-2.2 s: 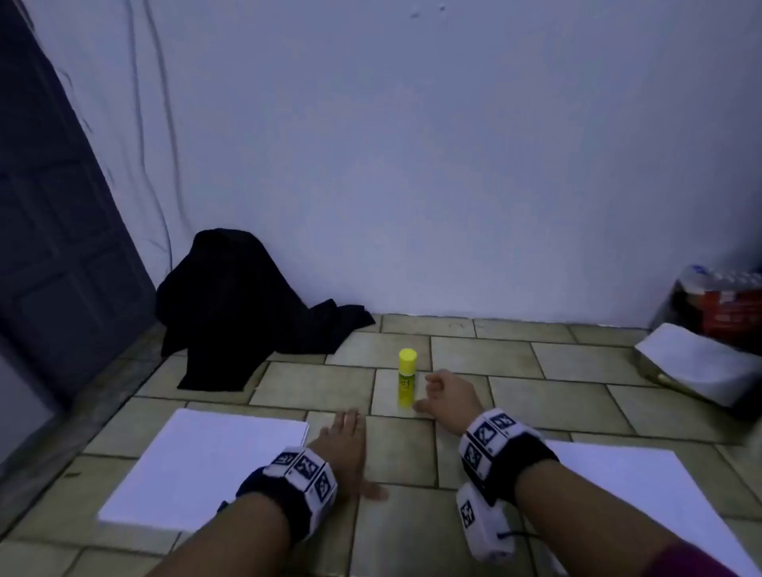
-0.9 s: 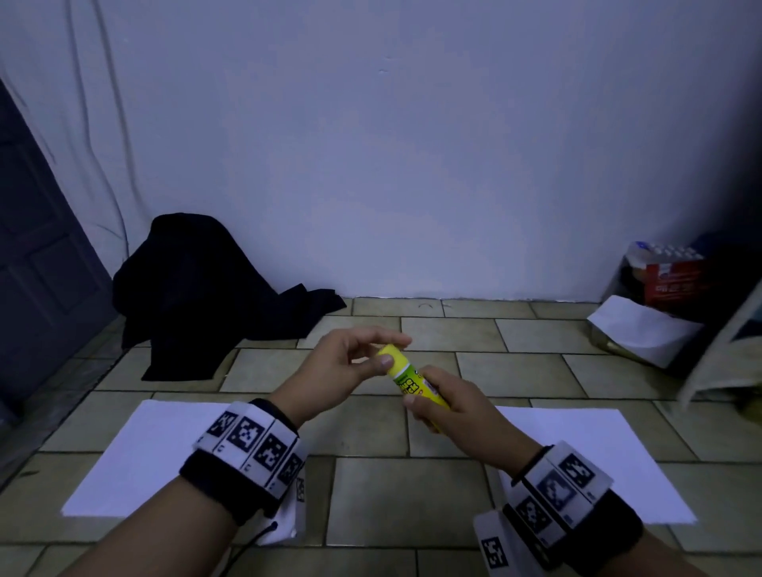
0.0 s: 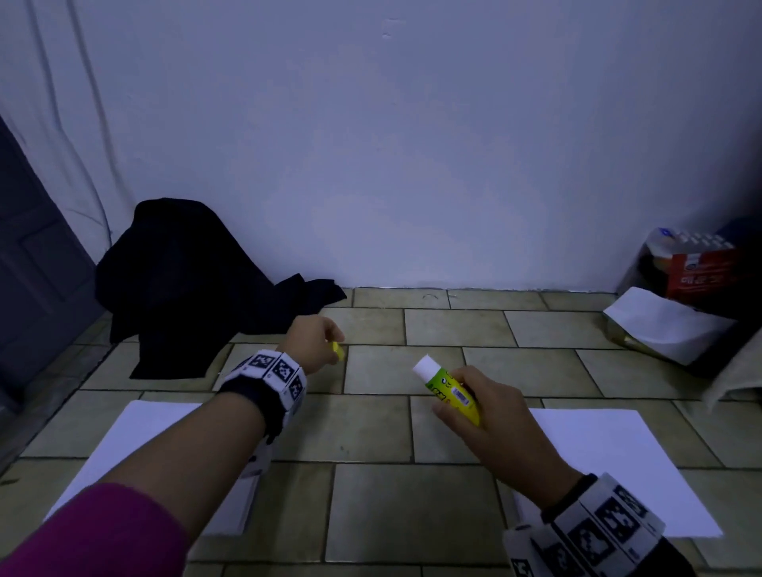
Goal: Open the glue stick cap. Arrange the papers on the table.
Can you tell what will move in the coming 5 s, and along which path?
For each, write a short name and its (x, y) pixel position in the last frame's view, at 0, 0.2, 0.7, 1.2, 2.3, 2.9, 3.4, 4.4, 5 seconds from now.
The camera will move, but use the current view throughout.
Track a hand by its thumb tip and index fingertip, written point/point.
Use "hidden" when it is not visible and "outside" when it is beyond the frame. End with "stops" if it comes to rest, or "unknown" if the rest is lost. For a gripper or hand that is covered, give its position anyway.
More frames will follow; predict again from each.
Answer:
yellow glue stick: (449, 391) (469, 396) (452, 376) (384, 398) (383, 405) (392, 394) (388, 403) (391, 436) (410, 443)
left hand: (338, 355)/(340, 342) (334, 350)/(332, 340) (370, 304)/(387, 325) (377, 388)/(376, 370) (371, 395)/(374, 367) (380, 393)/(382, 356) (375, 399)/(377, 361) (377, 429)/(384, 384) (406, 425)/(411, 398)
right hand: (432, 403)/(443, 395) (451, 407)/(462, 402) (439, 379)/(462, 345) (373, 422)/(405, 378) (398, 435)/(396, 426) (404, 434)/(404, 427) (409, 431)/(408, 436) (425, 451)/(398, 488) (397, 487)/(398, 467)

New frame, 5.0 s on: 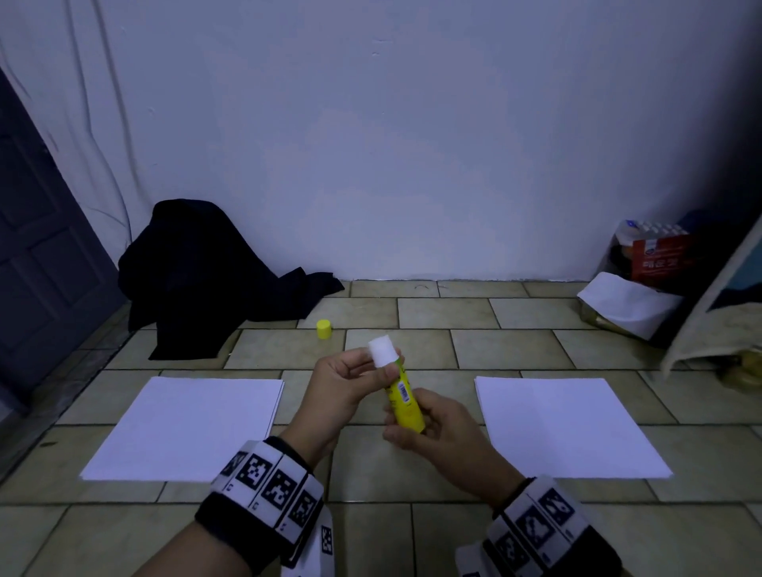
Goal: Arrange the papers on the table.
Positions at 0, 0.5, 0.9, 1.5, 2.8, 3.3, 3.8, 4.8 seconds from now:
yellow glue stick: (398, 388) (486, 387) (498, 401) (502, 401) (503, 401) (503, 401) (501, 402) (453, 411)
white paper sheet: (187, 427) (187, 427) (187, 427) (184, 422) (207, 383) (323, 357) (394, 435) (398, 432)
white paper sheet: hidden hidden hidden hidden (262, 435) (262, 435) (262, 435) (253, 418)
left hand: (393, 370)/(399, 352) (377, 393)/(375, 374) (293, 425)/(287, 386) (249, 451)/(235, 418) (185, 395)/(194, 391) (296, 394)/(309, 376) (421, 433)/(404, 395) (272, 435)/(247, 403)
right hand: (388, 427)/(389, 412) (472, 414)/(490, 416) (497, 433)/(511, 428) (498, 435)/(512, 432) (496, 436)/(512, 433) (495, 434)/(512, 432) (494, 434)/(512, 434) (443, 451)/(465, 426)

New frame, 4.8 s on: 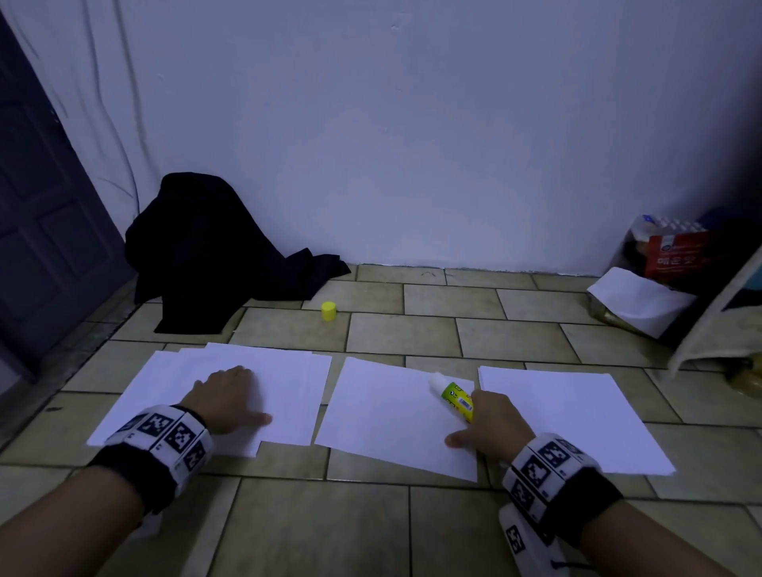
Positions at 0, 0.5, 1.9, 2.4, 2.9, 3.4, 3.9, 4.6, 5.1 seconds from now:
yellow glue stick: (455, 397) (453, 396) (454, 404) (454, 403) (455, 405) (454, 404) (454, 404) (454, 356) (420, 337)
white paper sheet: (400, 416) (400, 416) (400, 416) (400, 416) (400, 416) (400, 416) (400, 416) (387, 411) (380, 416)
white paper sheet: (256, 393) (253, 390) (203, 390) (221, 403) (214, 407) (206, 400) (186, 401) stops
left hand: (274, 411)/(250, 379) (328, 409)/(307, 361) (286, 396)/(279, 351) (309, 393)/(307, 341) (295, 393)/(297, 352) (295, 386)/(294, 351) (284, 372)/(289, 361) (384, 433)/(401, 390) (378, 439)/(396, 382)
right hand: (443, 436)/(466, 412) (441, 436)/(462, 413) (441, 437)/(465, 420) (442, 437)/(464, 418) (442, 437)/(465, 418) (442, 437)/(465, 421) (442, 437)/(465, 421) (447, 362)/(453, 358) (419, 344)/(419, 328)

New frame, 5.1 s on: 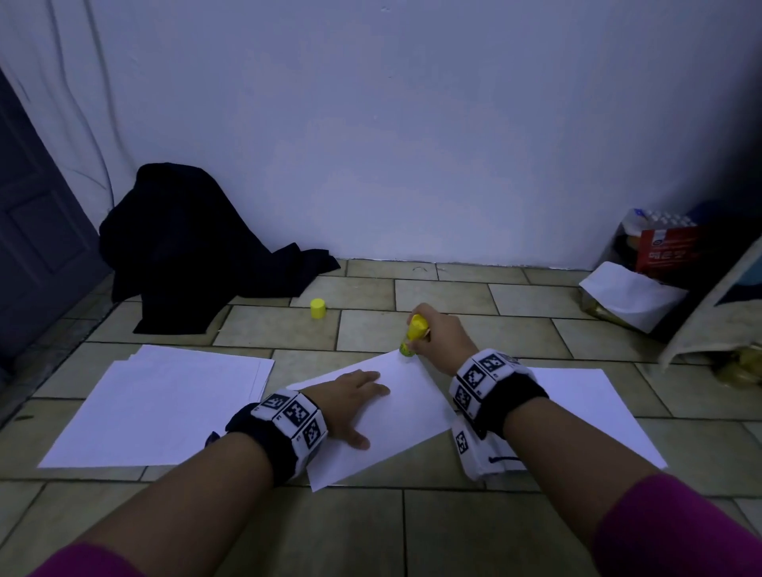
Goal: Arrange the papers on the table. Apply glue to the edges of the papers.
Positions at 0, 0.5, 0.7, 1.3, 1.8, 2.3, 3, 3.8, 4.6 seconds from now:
yellow glue stick: (413, 335) (454, 387) (465, 370) (420, 338) (412, 359) (441, 426) (441, 347) (437, 361) (437, 335)
white paper sheet: (373, 416) (374, 416) (373, 419) (385, 434) (384, 434) (386, 436) (372, 410) (376, 415) (402, 420)
left hand: (371, 441)/(388, 382) (357, 442)/(388, 385) (357, 433)/(394, 386) (369, 430)/(375, 388) (369, 432)/(378, 384) (365, 427)/(389, 380) (366, 419)/(379, 382) stops
right hand: (412, 343)/(412, 326) (453, 393)/(444, 372) (460, 379)/(461, 359) (413, 341)/(422, 326) (410, 358)/(411, 343) (439, 429)/(429, 406) (433, 346)/(446, 335) (439, 360)/(436, 345) (432, 334)/(442, 320)

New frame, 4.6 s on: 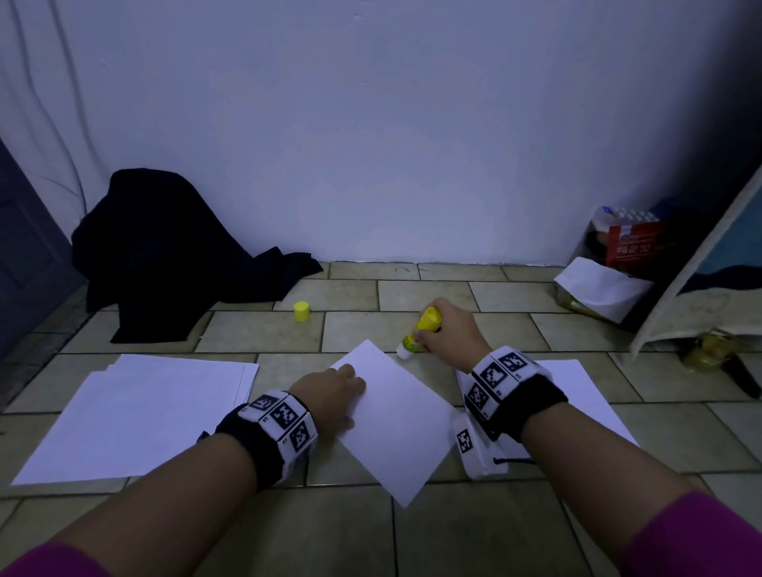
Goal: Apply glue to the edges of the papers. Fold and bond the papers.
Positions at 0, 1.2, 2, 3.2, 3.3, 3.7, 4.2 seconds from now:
yellow glue stick: (419, 332) (452, 386) (425, 313) (309, 316) stops
white paper sheet: (388, 416) (386, 418) (372, 402) stops
white paper sheet: (571, 393) (571, 393) (571, 393) (571, 393) (571, 393) (571, 393) (541, 406)
left hand: (353, 418)/(362, 384) (354, 421)/(362, 370) (329, 418)/(331, 386) (323, 438)/(310, 370) (324, 439)/(309, 371) stops
right hand: (415, 331)/(424, 318) (452, 388)/(442, 372) (430, 314)/(424, 312) (314, 330)/(329, 304) (324, 336)/(340, 310) (477, 428)/(500, 356) (489, 430)/(507, 373)

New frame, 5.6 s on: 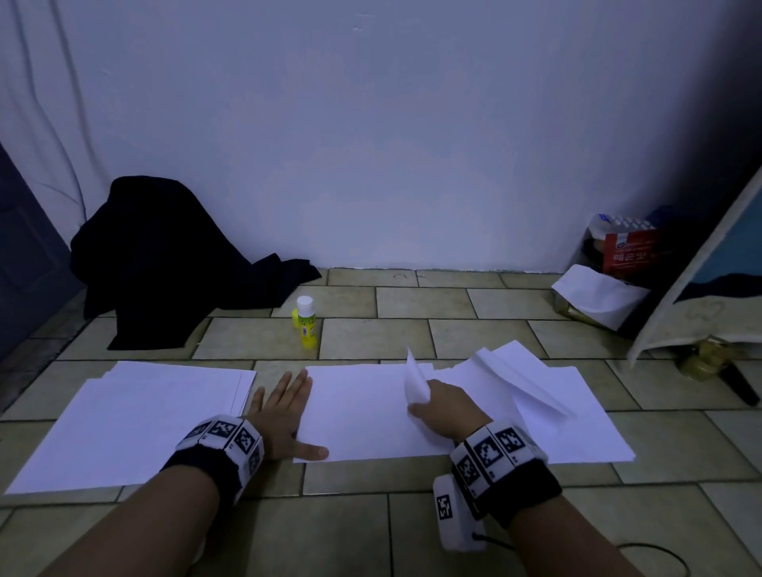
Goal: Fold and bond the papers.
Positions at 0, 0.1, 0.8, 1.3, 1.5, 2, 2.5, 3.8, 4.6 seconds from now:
white paper sheet: (458, 393) (460, 392) (398, 401) (389, 425) stops
white paper sheet: (524, 381) (525, 383) (489, 405) (504, 397) (506, 403) (518, 399) (509, 405) (533, 414) (543, 413)
left hand: (330, 451)/(304, 375) (342, 456)/(306, 377) (341, 438)/(308, 377) (328, 439)/(306, 376) (327, 440)/(307, 377) (330, 443)/(305, 377) (329, 443)/(305, 378) (326, 441)/(306, 378) (335, 447)/(306, 375)
right hand: (409, 402)/(421, 392) (410, 392)/(421, 390) (336, 429)/(371, 408) (380, 430)/(382, 355) (474, 424)/(461, 359) (551, 374)/(540, 364) (521, 359)/(542, 367) (588, 392)/(598, 395) (336, 475)/(377, 395)

